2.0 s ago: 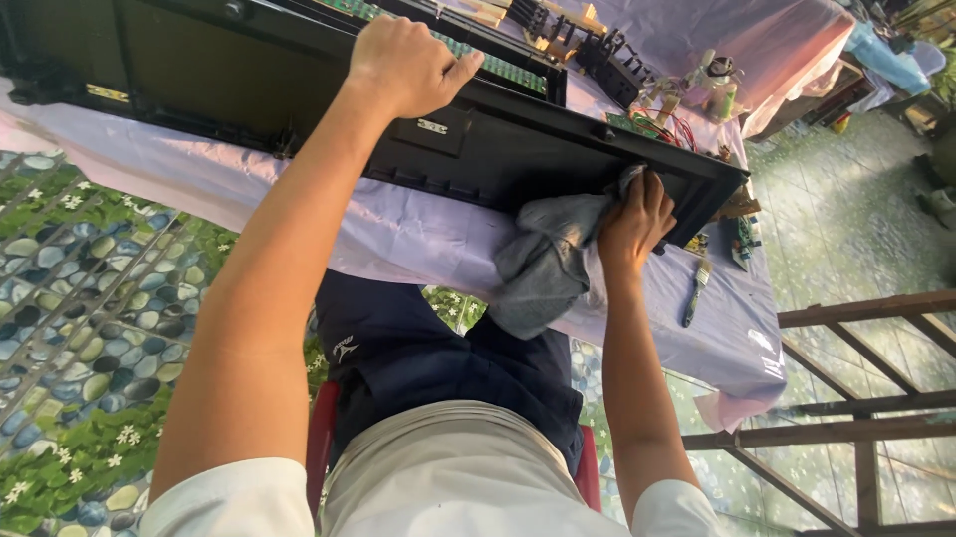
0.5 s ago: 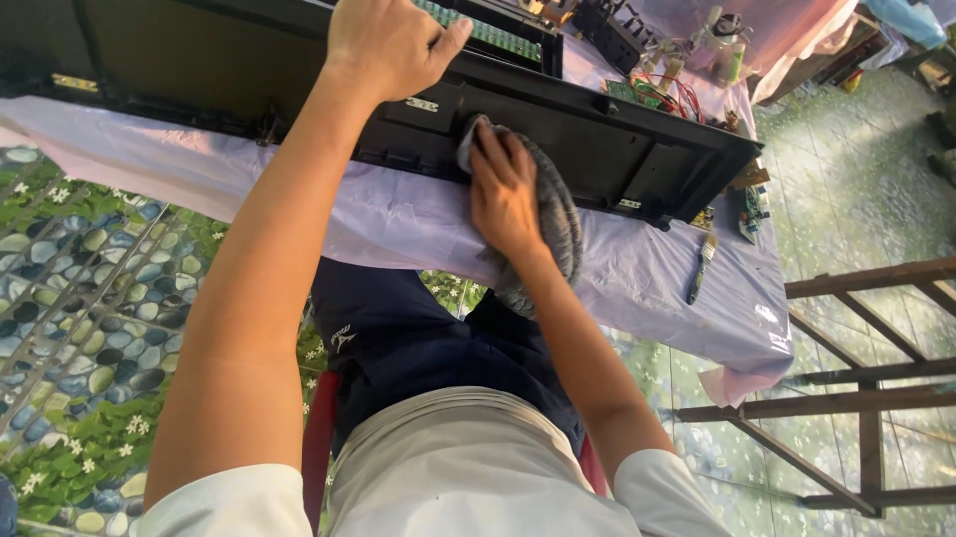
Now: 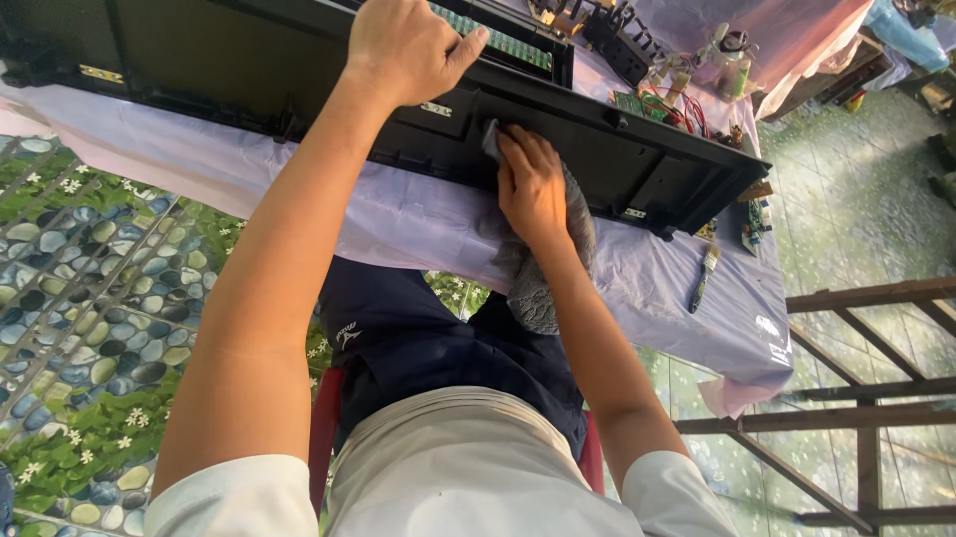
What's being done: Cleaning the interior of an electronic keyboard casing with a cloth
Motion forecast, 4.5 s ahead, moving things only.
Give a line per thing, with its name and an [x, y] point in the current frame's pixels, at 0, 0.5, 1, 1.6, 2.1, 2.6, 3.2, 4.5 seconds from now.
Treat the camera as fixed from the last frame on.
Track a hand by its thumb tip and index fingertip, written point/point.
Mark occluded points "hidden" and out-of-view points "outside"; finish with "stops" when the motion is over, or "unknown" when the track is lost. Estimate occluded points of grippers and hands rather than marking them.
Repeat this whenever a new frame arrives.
gray cleaning cloth: [550, 239] [555, 234] [536, 244] [532, 250] [541, 259] [549, 255] [546, 262] [563, 267]
left hand: [485, 32]/[436, 67] [485, 32]/[421, 73] [483, 32]/[423, 75] [483, 33]/[422, 77] [484, 31]/[422, 77] [481, 34]/[422, 79] [481, 35]/[422, 83] [478, 30]/[421, 75]
right hand: [508, 157]/[500, 137] [496, 185]/[485, 175] [512, 162]/[506, 148] [533, 178]/[525, 171] [538, 201]/[537, 185] [586, 192]/[585, 185] [580, 218]/[579, 198] [627, 234]/[630, 206]

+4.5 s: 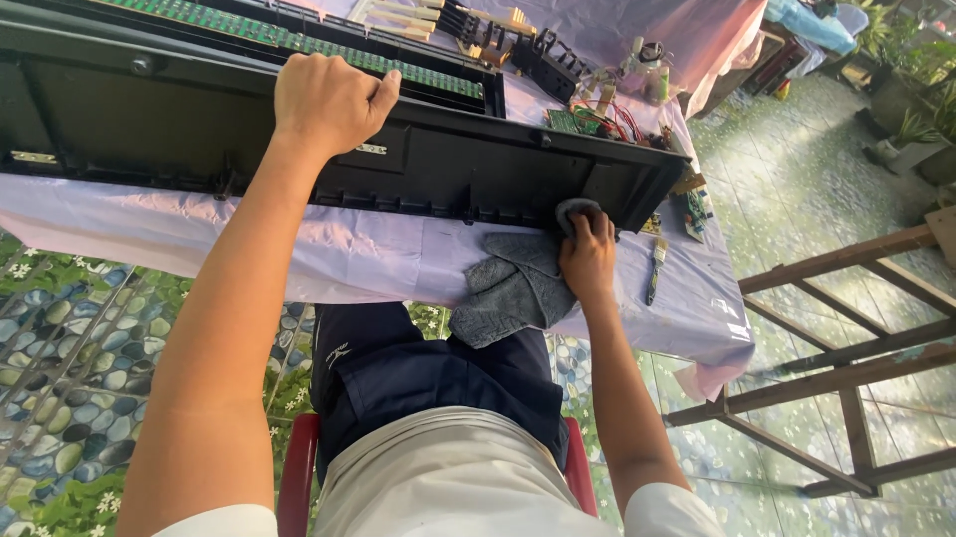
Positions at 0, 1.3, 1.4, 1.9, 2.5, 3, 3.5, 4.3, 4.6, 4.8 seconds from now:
gray cleaning cloth: [520, 280] [539, 284] [536, 282] [533, 288] [536, 287] [541, 288] [539, 289] [536, 291] [537, 290] [548, 287]
right hand: [574, 241]/[572, 214] [615, 234]/[622, 228] [603, 239]/[611, 228] [594, 249]/[608, 247] [593, 244]/[602, 235] [612, 239]/[625, 248] [596, 242]/[609, 232] [598, 244]/[610, 253] [589, 247]/[602, 240] [628, 227]/[643, 209]

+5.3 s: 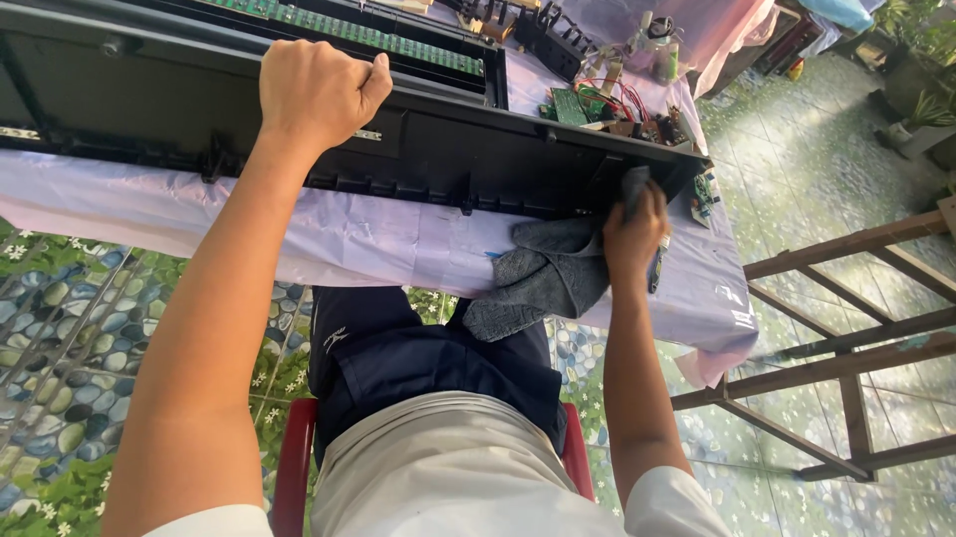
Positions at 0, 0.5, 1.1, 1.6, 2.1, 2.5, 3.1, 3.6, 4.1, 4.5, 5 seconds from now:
long black keyboard casing panel: [357, 143] [354, 141] [354, 139] [348, 140] [374, 148] [333, 135] [352, 152] [368, 174] [363, 195] [453, 153] [551, 165]
gray cleaning cloth: [548, 270] [550, 266] [544, 270] [546, 271] [479, 207] [470, 218] [547, 242] [545, 241] [545, 267] [614, 235] [644, 252]
left hand: [382, 55]/[343, 104] [381, 51]/[344, 97] [380, 47]/[340, 96] [376, 47]/[344, 88] [363, 42]/[359, 83] [356, 22]/[315, 72] [219, 6]/[179, 41] [164, 53]/[147, 110] [133, 111]/[143, 147] [252, 78]/[255, 114] [184, 60]/[192, 78]
right hand: [624, 207]/[636, 183] [609, 201]/[622, 171] [596, 222]/[605, 213] [603, 215]/[609, 208] [448, 157]/[443, 121] [406, 210]/[392, 186] [612, 134]/[590, 141] [586, 120]/[575, 151] [617, 160]/[597, 186] [747, 113]/[738, 145] [772, 161]/[760, 184]

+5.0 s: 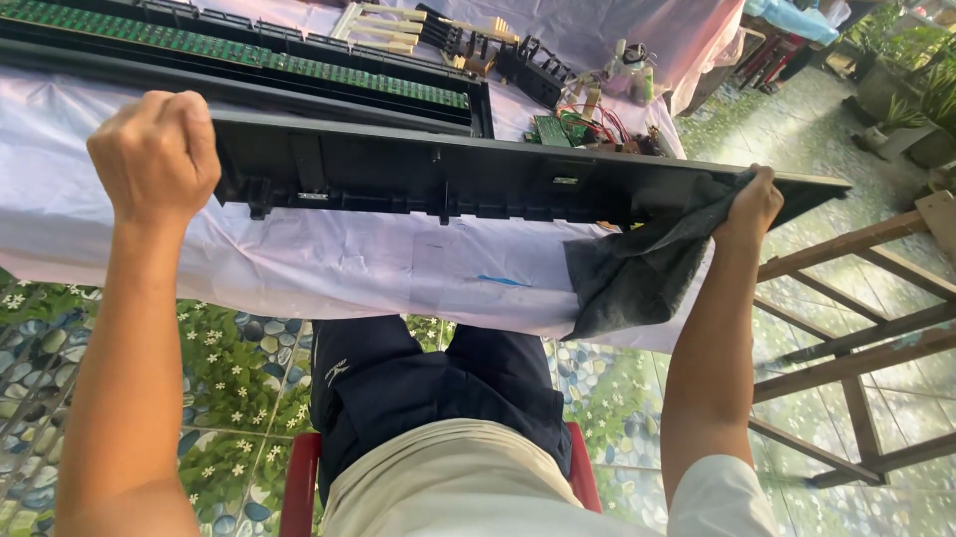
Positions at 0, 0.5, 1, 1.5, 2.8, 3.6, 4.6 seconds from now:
long black keyboard casing panel: [547, 180] [539, 181] [539, 183] [539, 175] [517, 182] [539, 196] [533, 193]
gray cleaning cloth: [642, 261] [634, 263] [619, 262] [607, 257] [585, 264] [559, 261] [525, 248]
left hand: [193, 99]/[200, 116] [211, 78]/[225, 117] [235, 92]/[223, 135] [262, 87]/[248, 121] [257, 99]/[247, 130] [259, 105]/[248, 137] [265, 92]/[250, 121]
right hand: [758, 166]/[749, 189] [748, 168]/[730, 194] [616, 203]/[642, 183] [576, 201]/[594, 178] [538, 219]/[533, 196] [490, 220]/[479, 206] [450, 204]/[439, 187]

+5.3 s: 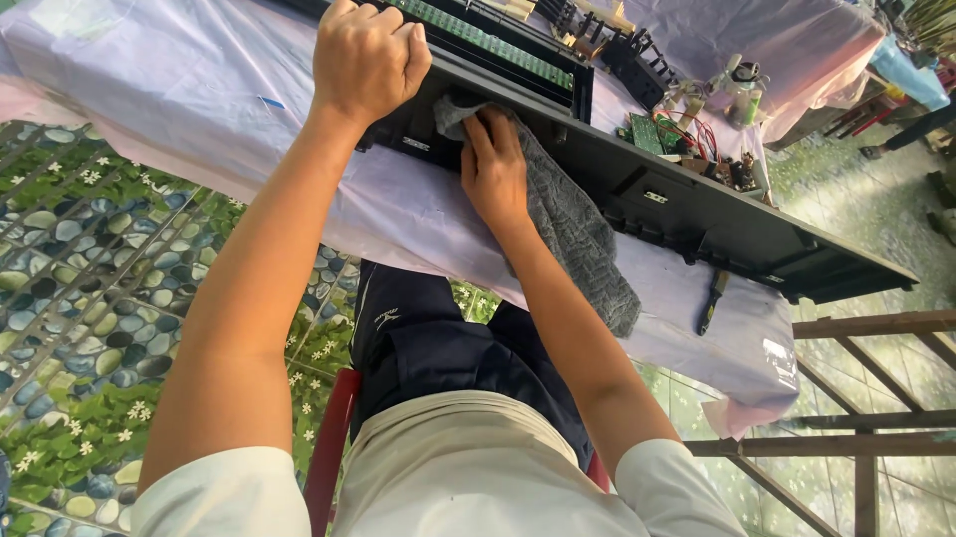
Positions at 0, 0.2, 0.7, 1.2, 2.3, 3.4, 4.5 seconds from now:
gray cleaning cloth: [556, 216] [546, 225] [501, 224] [500, 223] [508, 226] [492, 221] [502, 227]
right hand: [472, 143]/[464, 124] [449, 167]/[444, 147] [388, 145]/[377, 119] [384, 156]/[377, 123] [393, 159]/[391, 126] [386, 168]/[381, 148] [393, 172]/[391, 135]

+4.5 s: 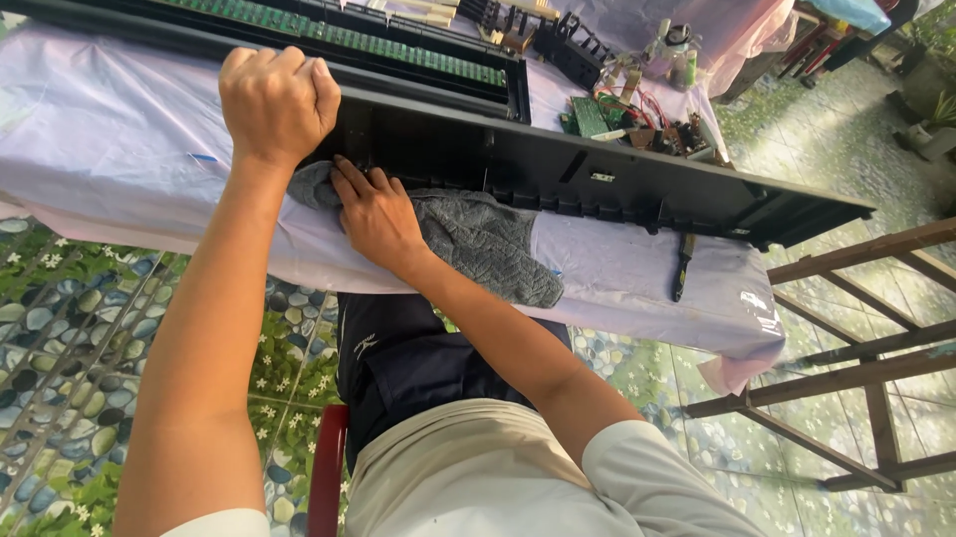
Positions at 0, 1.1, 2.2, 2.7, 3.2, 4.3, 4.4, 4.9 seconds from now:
gray cleaning cloth: [463, 236] [472, 242] [473, 248] [456, 224] [404, 231] [393, 229] [388, 233] [386, 236]
left hand: [318, 65]/[304, 92] [320, 62]/[307, 95] [322, 64]/[304, 98] [331, 45]/[314, 69] [341, 50]/[320, 71] stops
right hand: [344, 203]/[334, 167] [370, 208]/[361, 181] [396, 194]/[380, 166] [356, 170]/[348, 148] [298, 153]/[320, 169] [327, 159]/[314, 124] [327, 181]/[321, 157] [354, 184]/[339, 159]

